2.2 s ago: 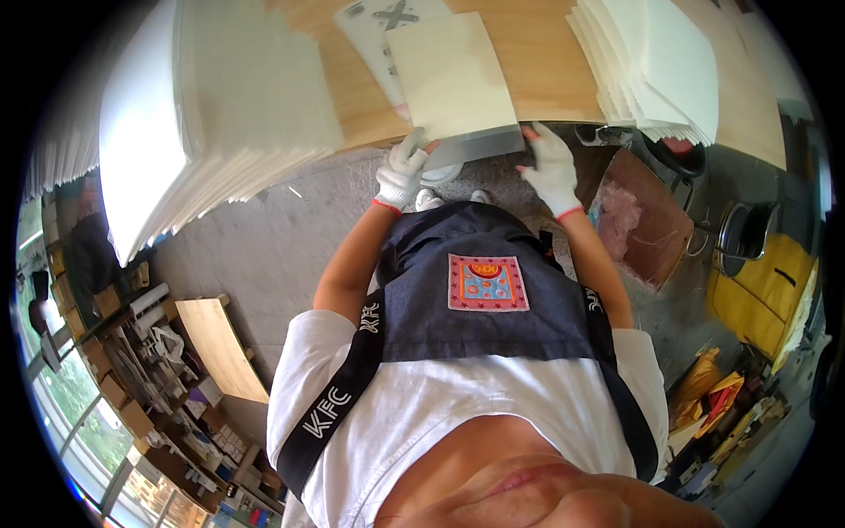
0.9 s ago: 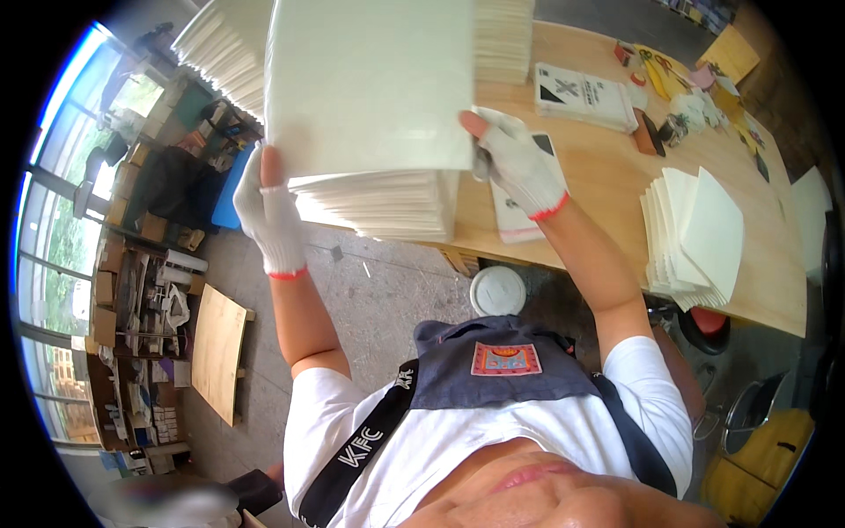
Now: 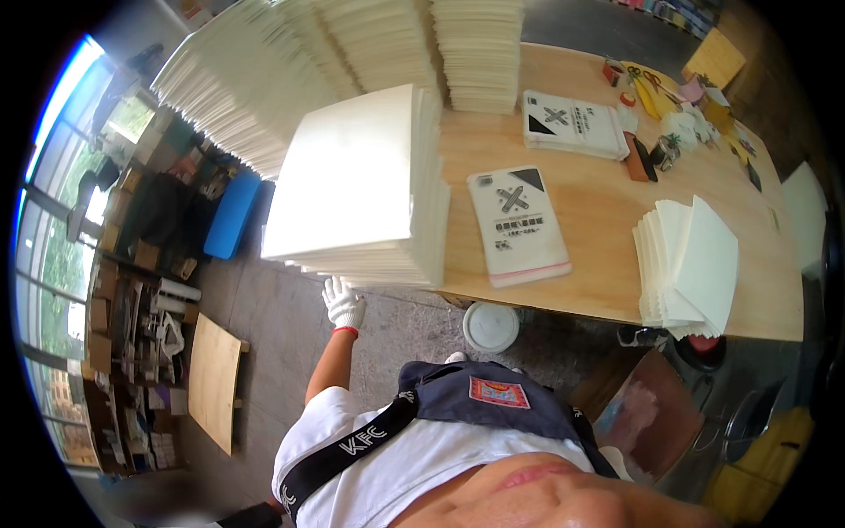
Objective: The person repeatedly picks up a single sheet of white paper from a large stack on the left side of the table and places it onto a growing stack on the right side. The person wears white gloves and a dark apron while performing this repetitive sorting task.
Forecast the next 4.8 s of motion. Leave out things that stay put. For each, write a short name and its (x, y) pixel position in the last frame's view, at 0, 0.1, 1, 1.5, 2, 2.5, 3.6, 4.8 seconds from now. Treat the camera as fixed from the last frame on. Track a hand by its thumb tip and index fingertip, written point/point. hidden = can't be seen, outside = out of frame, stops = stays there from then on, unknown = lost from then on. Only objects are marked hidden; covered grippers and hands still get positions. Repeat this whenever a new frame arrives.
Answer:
brown cardboard box with pink scraps: (643, 416) (643, 416) (643, 416) (643, 416) (643, 416) (643, 416) (648, 391) (601, 386)
left hand: (361, 295)/(348, 277) (364, 290)/(355, 273) (366, 287)/(356, 283) (367, 289)/(358, 280) (363, 296)/(354, 284) (367, 300)/(355, 286) (357, 400)/(358, 384) (396, 368)/(396, 362)
right hand: (551, 408)/(556, 407) (553, 415)/(556, 418) (479, 438)/(480, 442) (490, 427)/(493, 431) (524, 422)/(528, 425) (538, 421)/(543, 420) (586, 398)/(587, 404) (548, 398)/(543, 399)

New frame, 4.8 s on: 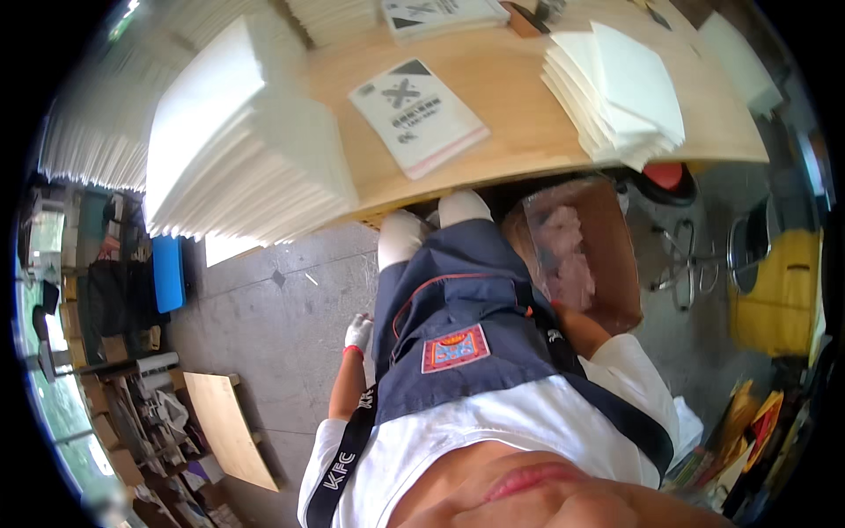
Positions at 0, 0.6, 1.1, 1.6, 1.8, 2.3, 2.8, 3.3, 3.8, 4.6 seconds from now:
cream paper sheet: (638, 79) (638, 79) (638, 79) (643, 93) (637, 87) (637, 107) (552, 156) (493, 172) (491, 185) (455, 157)
clear printed plastic sleeve: (417, 115) (417, 115) (417, 115) (417, 115) (421, 116) (424, 114) (422, 114) (421, 108) (423, 117) (444, 147)
brown cardboard box with pink scraps: (578, 253) (585, 277) (589, 246) (592, 259) stops
left hand: (368, 319)/(367, 312) (397, 346)/(396, 349) (387, 319)/(384, 322) (410, 178)/(401, 163) (427, 166)/(412, 143) (428, 166)/(425, 151) (410, 162)/(415, 150) (410, 154)/(421, 141) (432, 178)/(415, 161) (471, 209)/(472, 207)
right hand: (533, 291)/(528, 293) (562, 312)/(559, 316) (565, 248)/(560, 250) (635, 120)/(621, 117) (624, 114)/(615, 112) (629, 152)/(617, 153) (609, 189)/(601, 180) (534, 202)/(529, 198) (532, 225)/(525, 219) (480, 207)/(474, 193)

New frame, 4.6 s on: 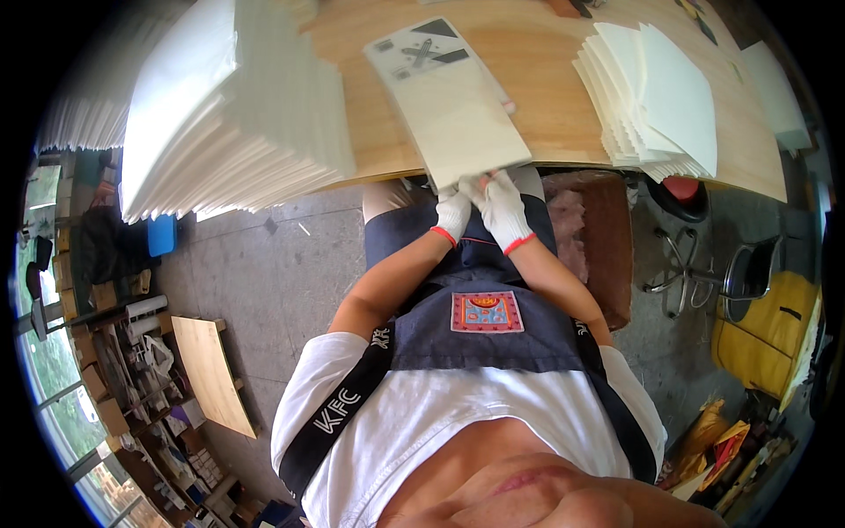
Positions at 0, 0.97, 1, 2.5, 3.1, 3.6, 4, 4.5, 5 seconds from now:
cream paper sheet: (463, 125) (447, 118) (447, 117) (431, 89) (158, 94) (164, 85) stops
clear printed plastic sleeve: (452, 112) (444, 119) (444, 118) (430, 89) (158, 94) (164, 85) stops
cream paper sheet: (677, 96) (677, 96) (677, 96) (677, 96) (677, 96) (677, 96) (680, 94) (680, 98) (678, 123)
left hand: (474, 182)/(475, 179) (425, 195)/(433, 195) (425, 195)/(433, 195) (403, 175)/(385, 171) (117, 178)/(130, 146) (128, 222)/(125, 196) (313, 230)/(307, 218) (410, 213)/(406, 196) (419, 222)/(422, 210)
right hand: (484, 182)/(479, 166) (447, 194)/(448, 186) (444, 196)/(446, 187) (490, 139)/(478, 140) outside (403, 18)/(372, 3) (656, 131)/(669, 112) (647, 108)/(653, 101) (658, 194)/(656, 198)

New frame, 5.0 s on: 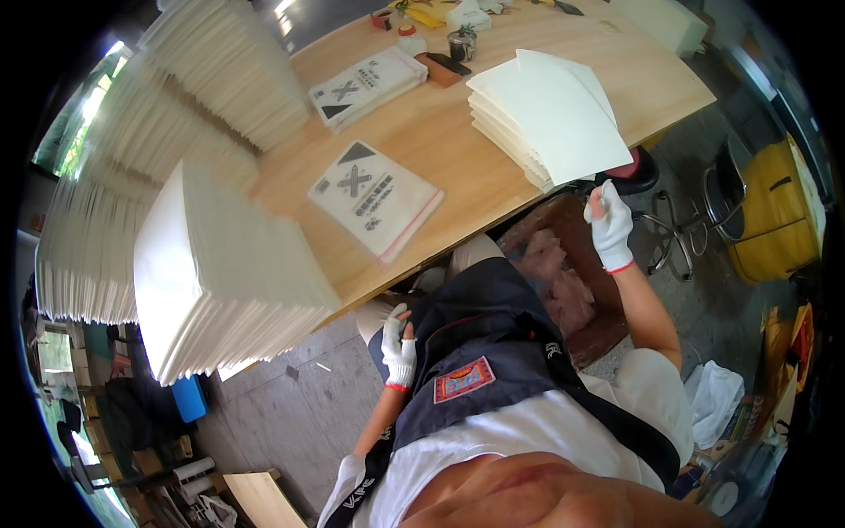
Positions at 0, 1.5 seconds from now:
cream paper sheet: (572, 121) (472, 249)
left hand: (409, 323)/(407, 312) (386, 239)/(381, 225)
right hand: (585, 194)/(589, 197) (531, 225)/(518, 217)

